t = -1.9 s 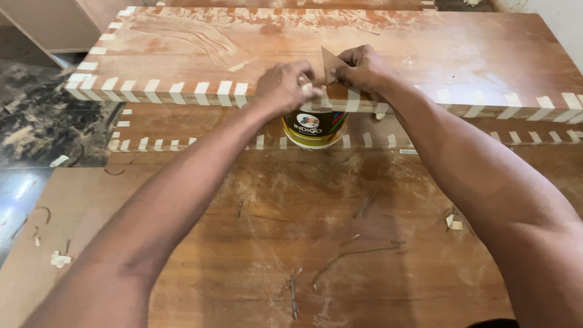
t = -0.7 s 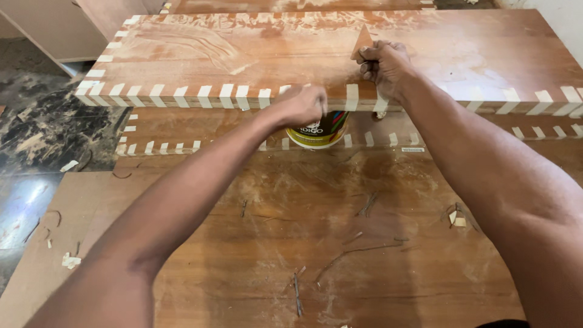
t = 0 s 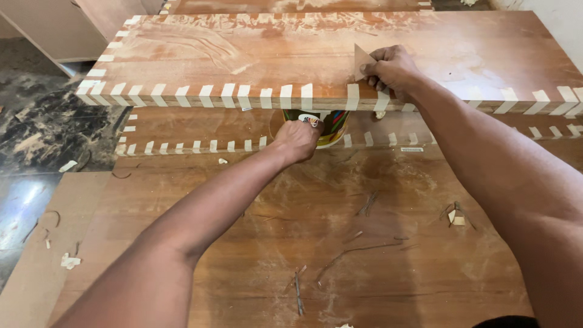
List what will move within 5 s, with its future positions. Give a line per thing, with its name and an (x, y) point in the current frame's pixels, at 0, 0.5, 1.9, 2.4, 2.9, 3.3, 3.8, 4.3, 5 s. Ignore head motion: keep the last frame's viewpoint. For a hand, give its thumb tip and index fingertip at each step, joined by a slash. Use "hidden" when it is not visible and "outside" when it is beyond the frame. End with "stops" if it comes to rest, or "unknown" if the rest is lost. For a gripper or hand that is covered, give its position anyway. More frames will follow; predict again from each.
triangular brown laminate scraper: (362, 61) (365, 56) (366, 51) (377, 47) (377, 44) (373, 46) (316, 70) (320, 65) (315, 70)
bunch of masking tape strips: hidden hidden (335, 82) (343, 103) (351, 125) (331, 117) (306, 107) (281, 97) (289, 92)
left hand: (304, 139)/(315, 130) (308, 180)/(303, 173) (344, 93)/(337, 88) (335, 86)/(338, 91) (351, 136)/(348, 131) (335, 140)/(339, 116) (310, 173)/(311, 171) (278, 104)/(275, 87) (298, 98)/(296, 89)
right hand: (363, 68)/(363, 72) (364, 64)/(364, 67) (363, 60)/(367, 65) (374, 53)/(380, 55) (379, 49)/(382, 52) (372, 54)/(376, 58) (321, 75)/(320, 76) (319, 74)/(318, 74) (315, 76)/(315, 76)

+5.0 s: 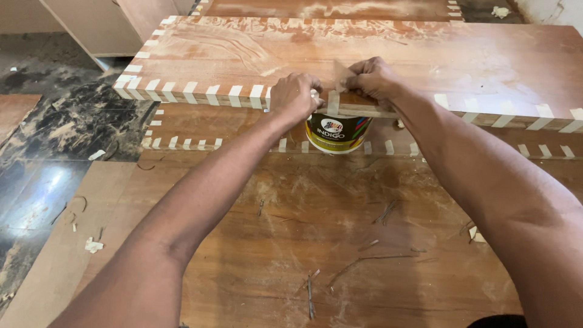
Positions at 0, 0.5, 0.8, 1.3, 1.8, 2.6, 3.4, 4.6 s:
triangular brown laminate scraper: (342, 74) (359, 53) (360, 57) (358, 54) (351, 58) (351, 59) (324, 67) (324, 71)
bunch of masking tape strips: (314, 95) (320, 104) (323, 110) (333, 114) (311, 181) (321, 146) (294, 123) (297, 116)
left hand: (322, 101)/(321, 92) (325, 83)/(329, 89) (319, 95)/(319, 96) (320, 122)/(315, 129) (315, 167)/(313, 159) (317, 123)/(319, 128) (301, 98)/(289, 118) (299, 96)/(289, 106)
right hand: (341, 80)/(340, 80) (359, 60)/(362, 62) (358, 61)/(364, 65) (356, 61)/(358, 64) (351, 64)/(351, 66) (349, 66)/(348, 66) (325, 75)/(325, 73) (324, 78)/(323, 78)

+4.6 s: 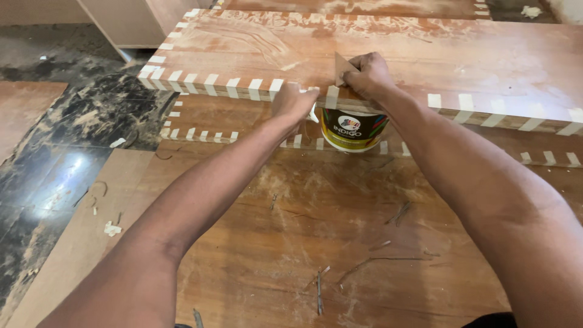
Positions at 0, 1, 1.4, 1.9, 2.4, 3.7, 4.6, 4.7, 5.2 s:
triangular brown laminate scraper: (343, 68) (363, 48) (362, 49) (363, 49) (359, 47) (329, 66) (323, 69) (321, 64) (333, 59)
bunch of masking tape strips: (313, 113) (326, 65) (329, 87) (308, 125) (310, 121) (309, 127) (309, 122) (309, 122) (299, 102)
left hand: (316, 93)/(306, 102) (327, 72)/(325, 74) (318, 78)/(323, 84) (339, 105)/(318, 114) (309, 140)/(308, 139) (312, 107)/(316, 111) (309, 101)/(313, 109) (309, 104)/(312, 109) (306, 107)/(303, 115)
right hand: (342, 75)/(341, 75) (364, 54)/(366, 56) (362, 54)/(367, 57) (360, 56)/(365, 61) (360, 57)/(363, 58) (327, 75)/(327, 73) (322, 78)/(322, 76) (323, 76)/(323, 74) (332, 67)/(332, 64)

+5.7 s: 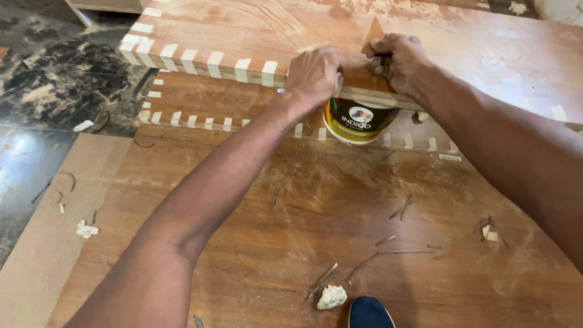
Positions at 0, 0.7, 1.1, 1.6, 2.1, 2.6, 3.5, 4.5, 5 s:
triangular brown laminate scraper: (373, 36) (363, 38) (328, 34) (315, 44) (312, 42) (312, 44) (342, 29) (334, 33) (322, 51)
bunch of masking tape strips: (339, 78) (324, 105) (307, 121) (291, 137) (295, 109) (292, 106) (315, 62) (304, 98) (306, 91)
left hand: (327, 64)/(330, 75) (311, 128)/(322, 106) (302, 141)/(301, 134) (296, 119)/(288, 110) (300, 92)/(307, 93) (296, 89)/(304, 90) (298, 55)/(308, 61) (314, 109)/(301, 108) (300, 85)/(306, 77)
right hand: (373, 41)/(376, 44) (361, 45)/(364, 48) (329, 46)/(328, 48) (317, 53)/(316, 58) (314, 51)/(314, 55) (315, 52)/(315, 55) (343, 32)/(344, 35) (332, 41)/(333, 43) (322, 61)/(322, 62)

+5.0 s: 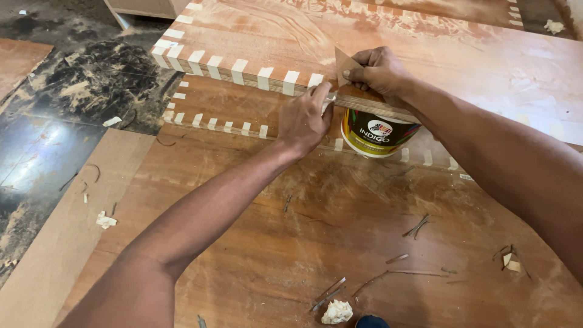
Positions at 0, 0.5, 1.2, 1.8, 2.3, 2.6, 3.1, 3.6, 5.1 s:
triangular brown laminate scraper: (344, 65) (339, 70) (360, 50) (356, 54) (348, 53) (331, 55) (330, 55) (333, 55) (344, 39)
bunch of masking tape strips: (326, 103) (320, 100) hidden hidden (301, 155) (285, 139) (296, 116) (294, 116) (315, 99)
left hand: (320, 97)/(327, 89) (325, 93)/(324, 100) (335, 102)/(331, 106) (327, 120)/(328, 107) (300, 160)/(295, 154) (283, 141)/(284, 133) (293, 106)/(292, 98) (300, 101)/(304, 103) (312, 106)/(299, 113)
right hand: (344, 75)/(344, 76) (340, 75)/(347, 78) (359, 57)/(365, 61) (357, 60)/(356, 62) (349, 63)/(348, 65) (334, 67)/(333, 66) (332, 67)/(332, 63) (333, 65)/(335, 60) (345, 48)/(351, 52)

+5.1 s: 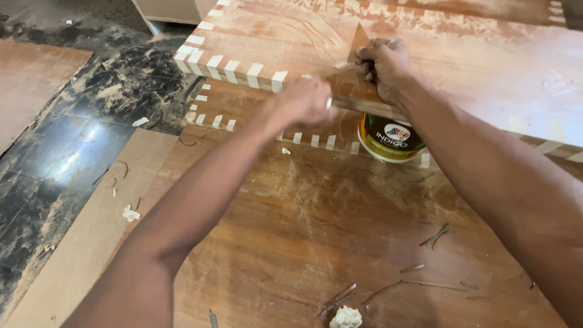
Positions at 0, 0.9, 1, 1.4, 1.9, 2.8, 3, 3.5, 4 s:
triangular brown laminate scraper: (359, 42) (352, 47) (348, 44) (318, 54) (318, 51) (310, 58) (316, 54) (317, 51) (325, 41)
bunch of masking tape strips: (328, 103) (283, 107) (279, 107) (260, 109) (293, 93) (288, 80) (287, 81) (290, 78) (293, 71)
left hand: (325, 109)/(312, 116) (285, 155)/(277, 146) (269, 144)/(264, 139) (265, 108)/(258, 99) (306, 97)/(290, 82) (306, 88)/(285, 71) (300, 87)/(284, 70) (295, 81)/(286, 67) (295, 72)/(291, 59)
right hand: (360, 52)/(366, 55) (351, 55)/(354, 58) (349, 54)/(350, 57) (317, 64)/(317, 65) (319, 63)/(319, 60) (314, 69)/(313, 65) (317, 67)/(314, 63) (316, 64)/(316, 60) (323, 50)/(324, 51)

